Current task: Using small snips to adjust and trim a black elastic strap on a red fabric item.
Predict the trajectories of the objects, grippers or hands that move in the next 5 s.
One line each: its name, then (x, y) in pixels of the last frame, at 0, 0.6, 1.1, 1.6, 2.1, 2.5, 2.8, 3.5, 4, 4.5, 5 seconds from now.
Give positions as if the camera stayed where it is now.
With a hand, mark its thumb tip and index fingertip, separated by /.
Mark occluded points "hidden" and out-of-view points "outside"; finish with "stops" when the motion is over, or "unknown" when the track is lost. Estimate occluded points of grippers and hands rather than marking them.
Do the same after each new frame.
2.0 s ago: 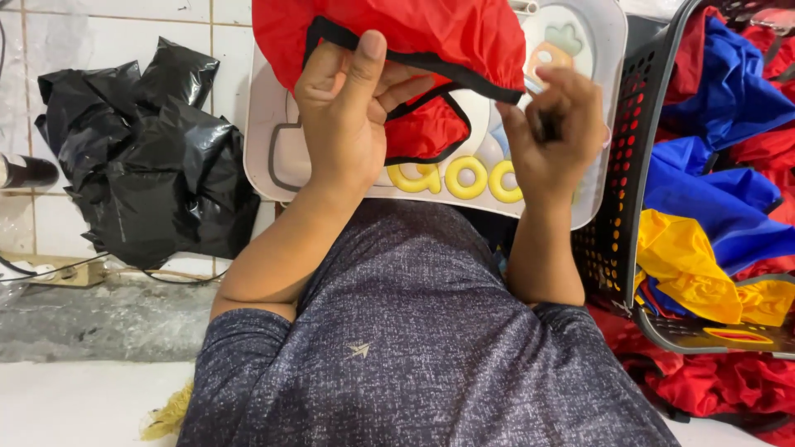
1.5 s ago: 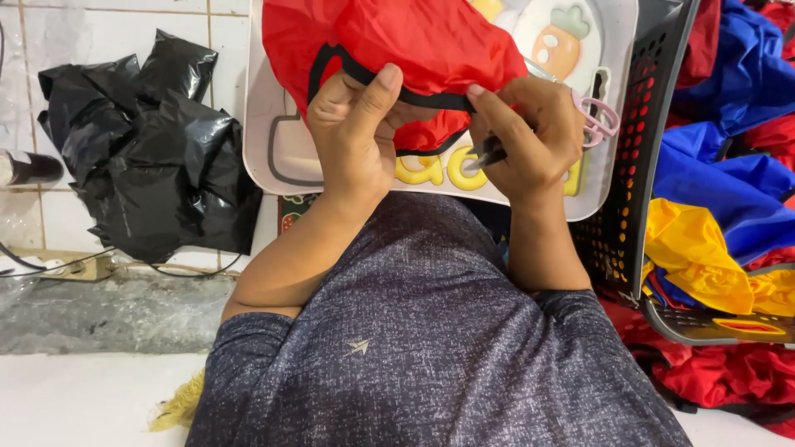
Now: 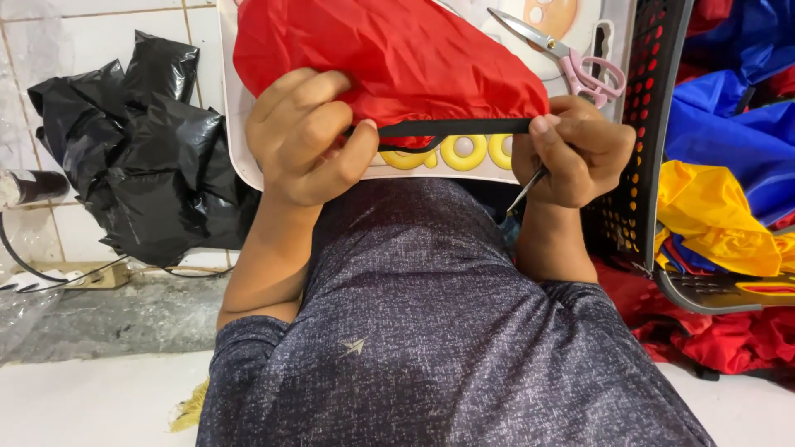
red fabric cover with black elastic trim: (395, 65) (398, 69) (397, 65) (377, 52) (372, 52) (364, 55) (361, 57) (358, 62) (358, 62) (358, 61) (354, 52)
small black thread snips: (528, 186) (541, 183) (542, 179) (507, 122) (474, 128) (469, 130) (462, 129) (487, 127) (467, 128) (466, 129) (484, 107)
left hand: (334, 95)/(370, 126) (325, 83)/(361, 67) (338, 93)/(374, 77) (380, 89)/(414, 77) (413, 93)/(431, 78) (419, 104)/(431, 82) (413, 108)/(433, 86) (406, 100)/(429, 88) (408, 101)/(430, 88) (409, 99)/(433, 92) (416, 100)/(430, 69)
right hand: (532, 110)/(543, 124) (550, 111)/(559, 123) (550, 107)/(561, 128) (470, 149)/(506, 99) (474, 143)/(487, 106) (473, 142)/(485, 111) (468, 143)/(477, 108) (483, 140)/(493, 106) (475, 142)/(479, 108) (474, 142)/(478, 108) (486, 128)/(481, 89)

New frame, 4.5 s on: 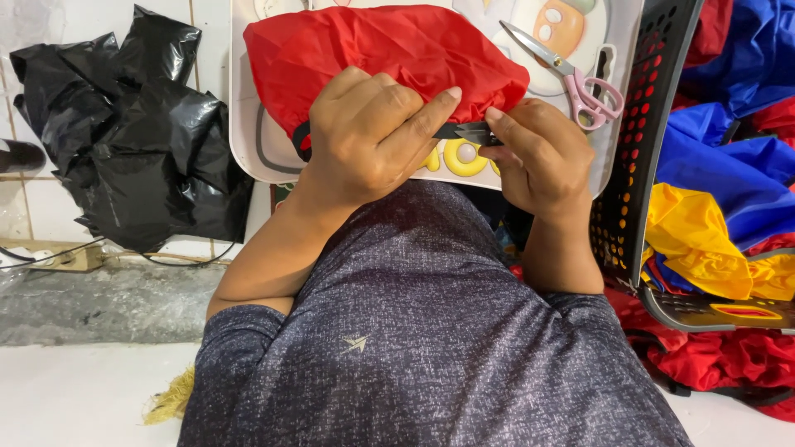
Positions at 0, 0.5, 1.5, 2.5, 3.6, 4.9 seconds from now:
red fabric cover with black elastic trim: (385, 56) (379, 47) (368, 36) (367, 37) (370, 45) (364, 51)
small black thread snips: (479, 134) (500, 114) (522, 72) (473, 110) (473, 121) (487, 128)
left hand: (432, 98)/(456, 93) (434, 100)/(454, 71) (460, 99)/(450, 91) (447, 102)/(436, 101) (452, 111)/(439, 108) (446, 114)/(438, 116)
right hand: (486, 148)/(493, 114) (501, 134)/(498, 96) (527, 99)/(518, 69) (482, 129)/(491, 102) (477, 139)/(489, 111) (481, 146)/(493, 115)

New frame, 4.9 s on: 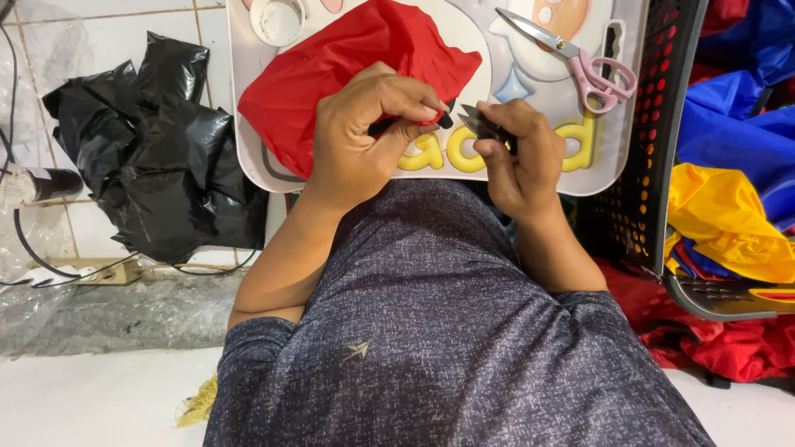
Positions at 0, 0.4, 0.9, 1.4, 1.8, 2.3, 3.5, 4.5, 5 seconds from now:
small black thread snips: (483, 125) (466, 128) (474, 132) (468, 132) (479, 132) (476, 135) (466, 141) stops
left hand: (437, 116)/(428, 119) (438, 118)/(430, 122) (437, 126)/(432, 121) (437, 128)/(435, 122) (437, 130)/(435, 124) (434, 128)/(431, 126) (430, 121)/(427, 133) (427, 118)/(423, 138) (433, 121)/(426, 140)
right hand: (479, 144)/(489, 111) (472, 143)/(476, 114) (476, 149)/(478, 115) (472, 145)/(474, 119) (481, 150)/(488, 119) (475, 152)/(480, 121) (466, 162)/(477, 130) stops

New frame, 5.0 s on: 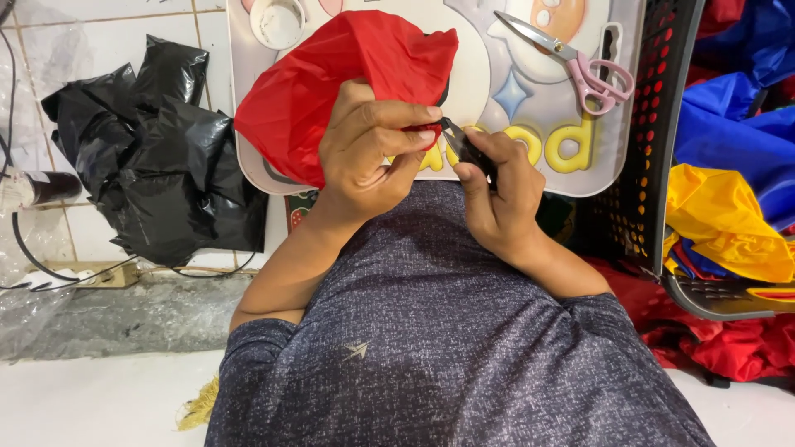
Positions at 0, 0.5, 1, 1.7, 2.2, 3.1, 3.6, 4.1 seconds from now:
red fabric cover with black elastic trim: (343, 68) (339, 70) (343, 70) (344, 79) (333, 81) (358, 64) (380, 70) (376, 70)
small black thread snips: (463, 145) (461, 144) (462, 144) (459, 139) (503, 124) (479, 130) (495, 144) (501, 144)
left hand: (431, 122)/(425, 140) (426, 122)/(423, 140) (422, 121)/(419, 142) (433, 133)/(426, 127) (431, 126)/(406, 99) (410, 103)/(420, 114) (351, 93)/(367, 115) (365, 98)/(386, 121)
right hand: (464, 166)/(476, 133) (462, 167)/(471, 133) (464, 158)/(474, 133) (464, 153)/(468, 127) (499, 141)/(509, 116) (454, 108)/(466, 98) (511, 103)/(505, 110) (496, 109)/(499, 117)

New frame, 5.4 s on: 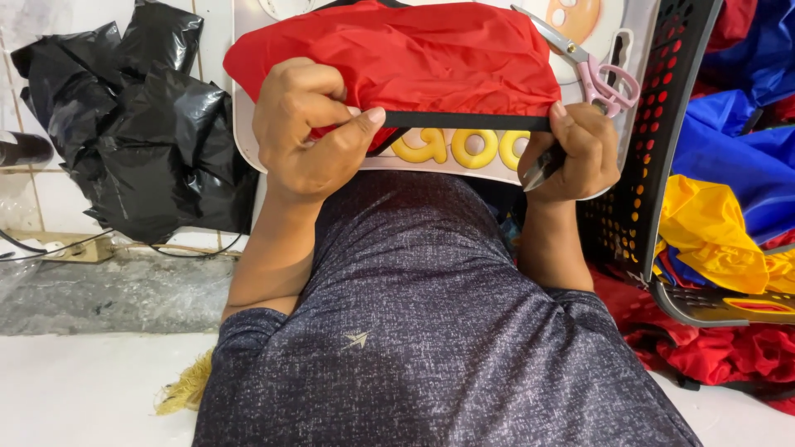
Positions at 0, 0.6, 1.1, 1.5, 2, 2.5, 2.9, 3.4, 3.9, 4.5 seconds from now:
red fabric cover with black elastic trim: (404, 62) (415, 59) (404, 60) (404, 52) (406, 44) (414, 51) (413, 50) (409, 50) (429, 49) (439, 60)
small black thread snips: (543, 168) (564, 139) (593, 116) (568, 119) (488, 157) (526, 147) (539, 144) (547, 126) (474, 167) (516, 150)
left hand: (376, 100)/(367, 119) (402, 76)/(392, 79) (377, 61)/(374, 87) (383, 70)/(377, 67) (394, 95)/(417, 105) (359, 99)/(367, 120) (331, 98)/(352, 129) (383, 86)/(374, 98) (421, 92)/(418, 100) (387, 89)/(392, 113)
right hand: (549, 123)/(554, 118) (524, 107)/(529, 95) (555, 82)/(553, 94) (536, 99)/(532, 83) (476, 114)/(490, 91) (532, 100)/(549, 97) (554, 91)/(558, 96) (541, 80)/(539, 85) (461, 120)/(470, 102) (518, 99)/(523, 108)

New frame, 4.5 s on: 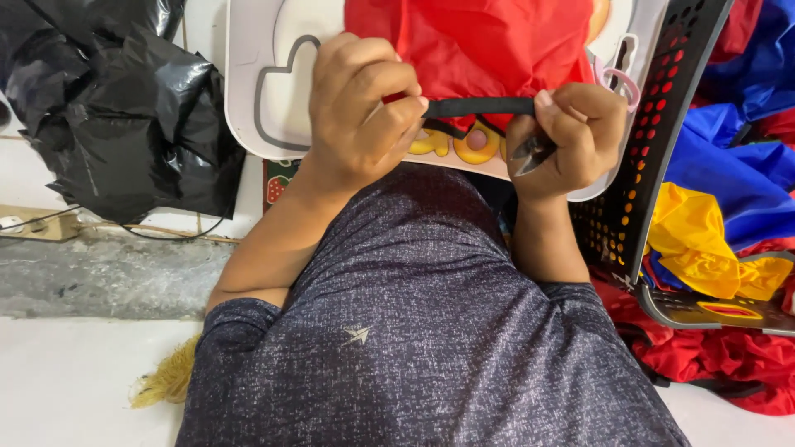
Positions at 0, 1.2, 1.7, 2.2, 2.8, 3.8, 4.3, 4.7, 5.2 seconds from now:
red fabric cover with black elastic trim: (466, 52) (451, 66) (454, 73) (457, 72) (457, 72) (456, 68) stops
small black thread snips: (532, 151) (551, 91) (533, 115) (475, 113) (506, 107) (481, 108) (485, 108) (481, 117) (468, 111)
left hand: (411, 79)/(415, 104) (457, 145)/(476, 114) (438, 86)/(437, 107) (447, 96)/(443, 111) (449, 97)/(443, 108) (451, 99)/(443, 110) (439, 93)/(435, 111) (441, 104)/(435, 105) (445, 110)/(439, 113)
right hand: (539, 99)/(543, 109) (509, 77)/(507, 78) (521, 131)/(530, 78) (472, 125)/(489, 99) (501, 124)/(512, 96) (476, 121)/(491, 97) (486, 126)/(488, 93) (480, 132)/(486, 97) (471, 128)/(479, 102)

